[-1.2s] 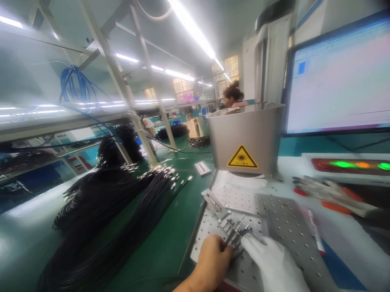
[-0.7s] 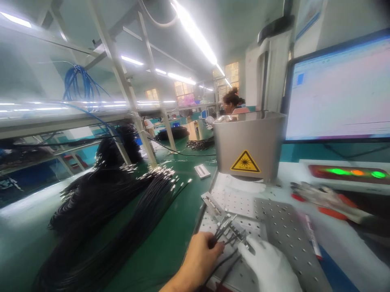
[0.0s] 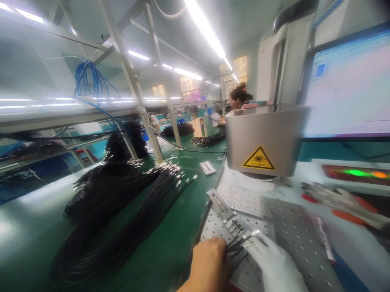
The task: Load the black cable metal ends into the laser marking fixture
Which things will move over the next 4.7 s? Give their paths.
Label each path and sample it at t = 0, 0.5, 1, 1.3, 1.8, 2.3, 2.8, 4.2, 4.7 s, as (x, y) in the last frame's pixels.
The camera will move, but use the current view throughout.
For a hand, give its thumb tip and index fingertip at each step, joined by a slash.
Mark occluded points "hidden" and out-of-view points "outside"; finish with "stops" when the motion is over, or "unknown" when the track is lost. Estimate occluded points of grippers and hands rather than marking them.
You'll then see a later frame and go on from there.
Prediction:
bunch of black cables with metal ends: (235, 247) (224, 248) (228, 242) (231, 242) (231, 242) (228, 243) (232, 243) (230, 243) (233, 252)
left hand: (222, 256)/(225, 258) (225, 239)/(217, 245) (220, 245)/(221, 249) (223, 247)/(225, 253) (226, 244)/(224, 250) (218, 237)/(220, 235) (221, 239)/(229, 240) (223, 237)/(230, 240) (223, 244)/(229, 241)
right hand: (269, 255)/(244, 244) (264, 260)/(238, 238) (260, 257)/(238, 238) (260, 260)/(238, 238) (251, 244)/(236, 234) (252, 247)/(232, 234) (243, 234)/(239, 232) (247, 238)/(230, 230) (238, 226)/(227, 228)

